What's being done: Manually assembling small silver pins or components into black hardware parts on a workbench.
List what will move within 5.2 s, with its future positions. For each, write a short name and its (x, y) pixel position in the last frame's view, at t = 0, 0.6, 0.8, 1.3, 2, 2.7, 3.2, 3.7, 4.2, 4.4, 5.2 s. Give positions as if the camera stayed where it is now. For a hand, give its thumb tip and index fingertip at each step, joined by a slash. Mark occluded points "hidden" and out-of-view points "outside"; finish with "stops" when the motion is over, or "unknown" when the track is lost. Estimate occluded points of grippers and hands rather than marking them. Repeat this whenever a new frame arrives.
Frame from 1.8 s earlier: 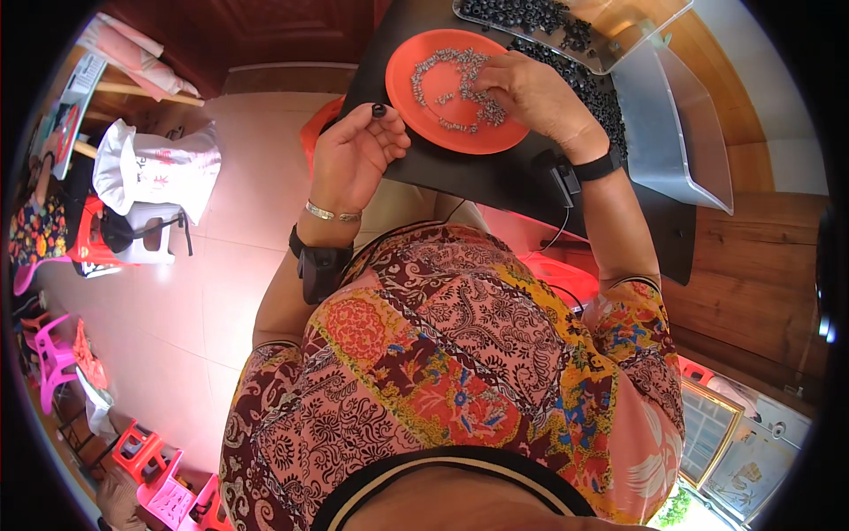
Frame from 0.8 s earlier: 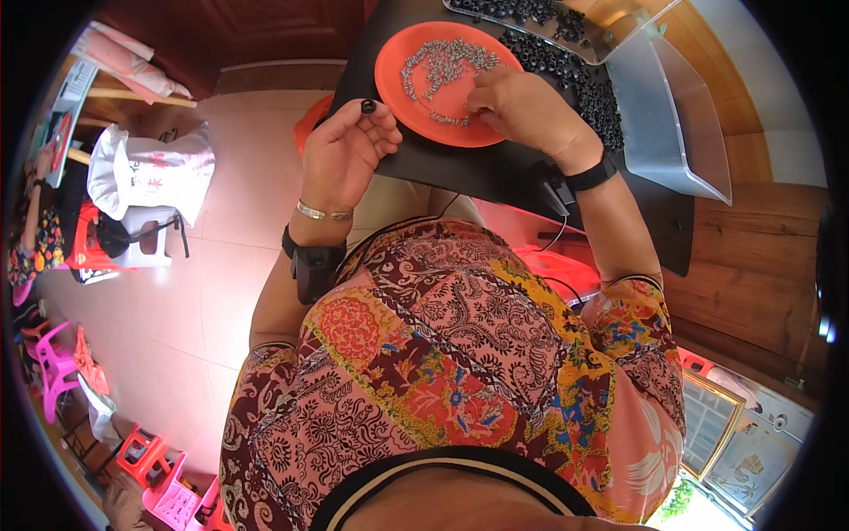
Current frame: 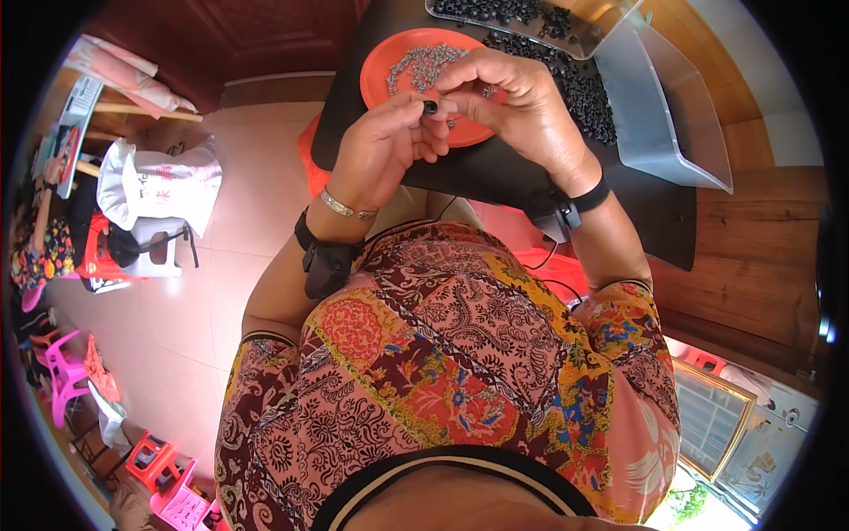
black plastic housing: (430, 106) (436, 110) (439, 111) (435, 118) (419, 117) (413, 120) (415, 120) (446, 113) (451, 123) (450, 124) (446, 116)
small black plastic plunger: hidden hidden hidden hidden hidden hidden hidden (474, 95) (456, 116) stops
small silver spring: (439, 104) (439, 107) (439, 108) (431, 111) (419, 116) (413, 119) (415, 119) (447, 112) hidden hidden hidden
left hand: (412, 102)/(438, 113) (422, 106)/(448, 115) (421, 104)/(448, 119) (419, 115)/(447, 120) (402, 112)/(427, 125) (398, 113)/(419, 128) (397, 113)/(419, 127) (429, 105)/(450, 119) (432, 111)/(458, 123) (434, 112)/(460, 124) (429, 106)/(459, 108)
right hand: (449, 101)/(438, 88) (448, 118)/(444, 110) (477, 108)/(469, 91) (443, 127)/(440, 110) (525, 83)/(500, 67) (540, 72)/(538, 62) (522, 69)/(519, 62) (488, 100)/(472, 89) (467, 115)/(455, 113) (463, 113)/(453, 110) (447, 131)/(450, 102)

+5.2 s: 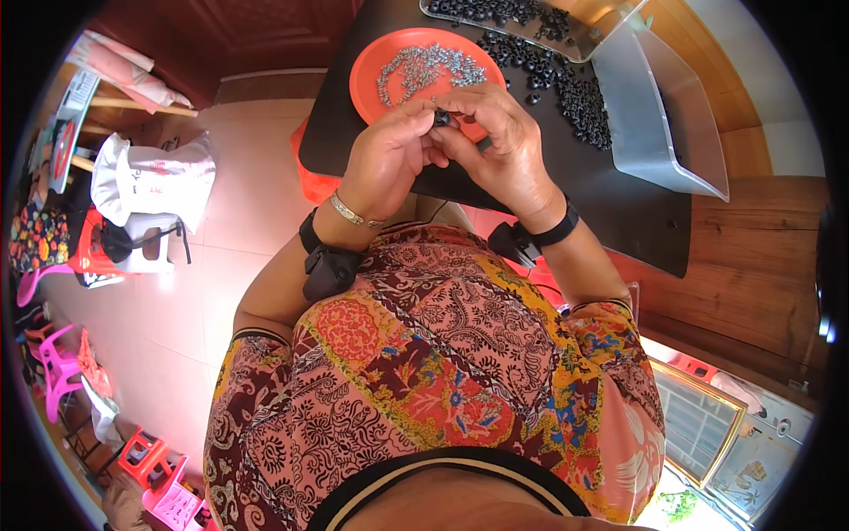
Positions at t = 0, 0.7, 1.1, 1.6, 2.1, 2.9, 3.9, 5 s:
black plastic housing: (439, 118) (438, 123) (678, 53) hidden hidden hidden hidden hidden
black plastic housing: hidden hidden hidden hidden (526, 87) (435, 123) (409, 88) (363, 82)
left hand: (421, 108)/(452, 109) (423, 113)/(448, 116) (387, 100)/(421, 108) (386, 105)/(413, 115) (407, 108)/(434, 122) (421, 119)/(444, 122) (397, 81)/(409, 94) (348, 77)/(367, 89)
right hand: (440, 133)/(443, 103) (442, 129)/(443, 114) (667, 54)/(681, 46) (535, 93)/(544, 87) (525, 95)/(531, 87) (442, 127)/(440, 109) (430, 80)/(420, 76) (432, 118)/(423, 114)

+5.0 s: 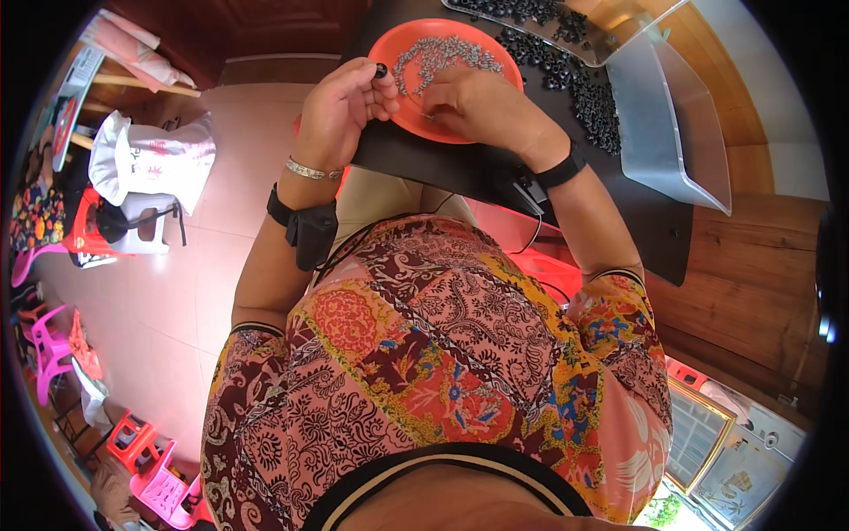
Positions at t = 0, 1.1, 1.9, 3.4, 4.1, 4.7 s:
black plastic housing: (379, 70) (389, 111) (377, 107) (428, 124) (428, 119) (419, 119)
orange plate of silver springs: (446, 81) (462, 96) (469, 99) stops
left hand: (365, 64)/(383, 78) (374, 105)/(390, 114) (361, 102)/(381, 112) (415, 111)/(444, 117) (411, 114)/(430, 124) (402, 110)/(422, 123)
right hand: (446, 112)/(437, 108) (473, 85)/(463, 77) (454, 109)/(445, 103) (436, 133)/(440, 114) (503, 117)/(493, 94) (507, 104)/(509, 100)

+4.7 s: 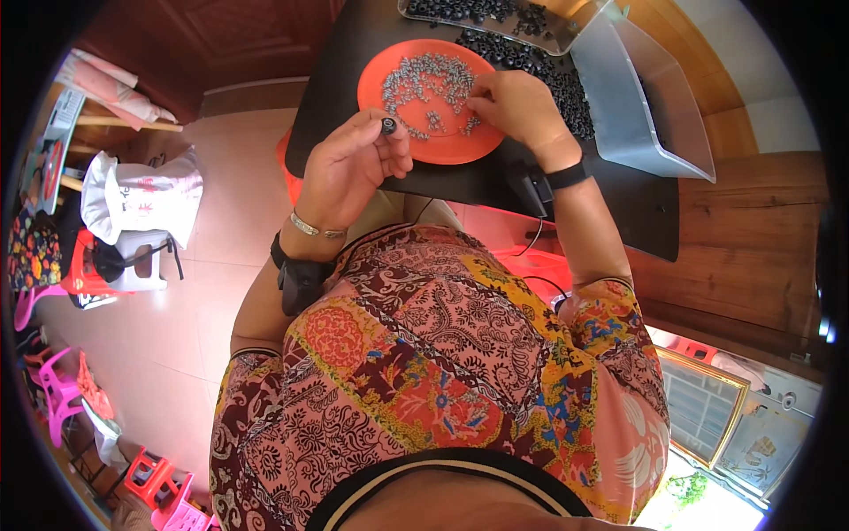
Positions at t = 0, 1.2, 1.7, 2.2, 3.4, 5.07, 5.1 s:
black plastic housing: (387, 126) (430, 121) (432, 125) (432, 125) (432, 128) hidden hidden
small black plastic plunger: hidden (435, 109) (435, 119) (435, 121) (439, 129) hidden hidden
left hand: (370, 120)/(391, 130) (411, 112)/(435, 126) (417, 117)/(433, 128) (417, 117)/(435, 127) (417, 120)/(435, 125) (393, 112)/(411, 126) (393, 113)/(410, 127)
right hand: (475, 102)/(477, 98) (445, 113)/(432, 101) (443, 118)/(435, 108) (441, 120)/(441, 112) (432, 139)/(435, 112) (520, 69)/(522, 57) (516, 73)/(518, 61)

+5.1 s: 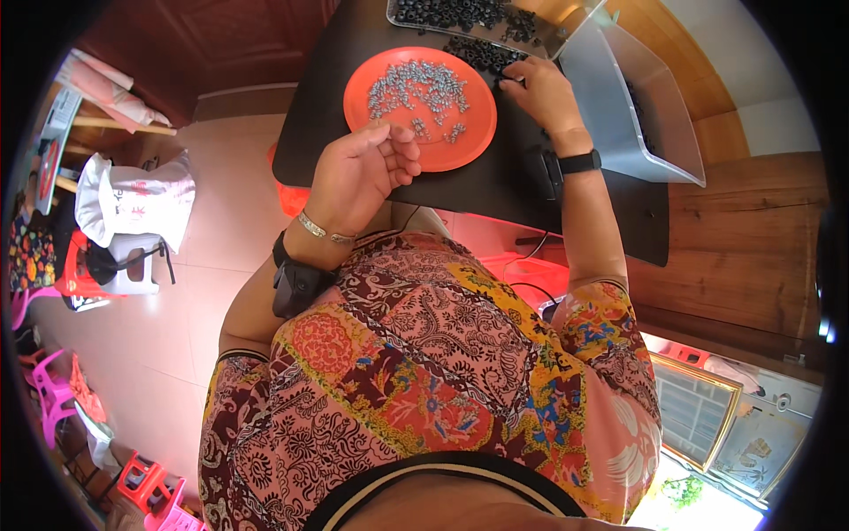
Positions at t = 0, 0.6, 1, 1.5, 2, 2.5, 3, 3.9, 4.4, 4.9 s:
black plastic housing: (499, 82) (489, 83) (425, 134) (419, 138) (353, 114) (353, 120) (371, 124) (408, 138) (401, 141) (416, 133)
small silver spring: hidden hidden hidden hidden hidden hidden hidden hidden (401, 140) (417, 132)
left hand: (382, 123)/(399, 137) (397, 126)/(421, 138) (404, 127)/(429, 133) (403, 132)/(423, 137) (336, 114)/(361, 118) (336, 119)/(362, 126) (353, 123)/(377, 130) (392, 131)/(418, 138) (384, 134)/(407, 151) unknown
right hand: (507, 80)/(509, 69) (493, 96)/(498, 81) (433, 146)/(434, 127) (423, 150)/(423, 130) (435, 121)/(427, 111) (461, 108)/(455, 98) (451, 136)/(446, 132) (417, 145)/(417, 133) (475, 96)/(470, 89) (508, 82)/(506, 77)

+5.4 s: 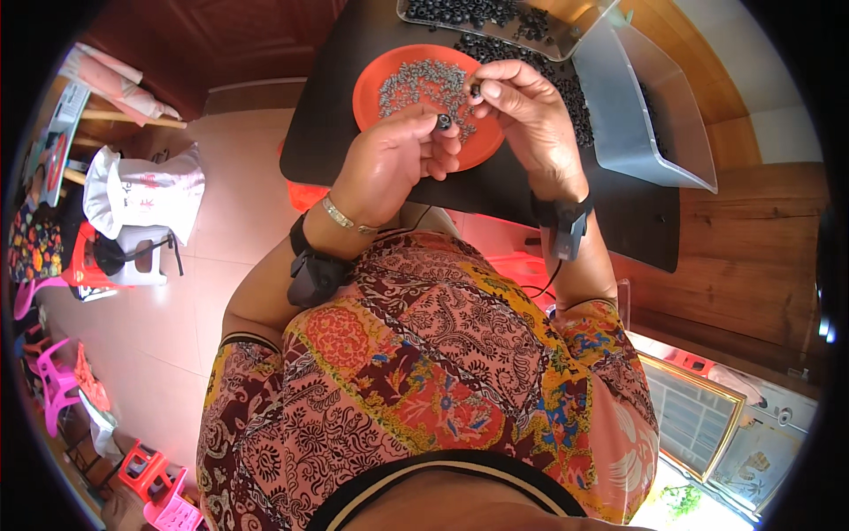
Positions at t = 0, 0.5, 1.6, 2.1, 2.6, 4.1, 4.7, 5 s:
small black plastic plunger: (475, 90) (457, 111) (448, 121) (456, 124) (457, 130) hidden hidden hidden
left hand: (425, 116)/(448, 129) (429, 116)/(453, 132) (423, 118)/(459, 123) (429, 119)/(459, 125) (431, 120)/(456, 130) (398, 109)/(433, 116) (385, 113)/(411, 128) (393, 115)/(416, 129)
right hand: (490, 87)/(479, 74) (472, 107)/(464, 96) (447, 145)/(447, 112) (448, 143)/(453, 115) (441, 144)/(461, 122) (658, 67)/(669, 55) (533, 74)/(537, 69) (531, 76)/(538, 70)

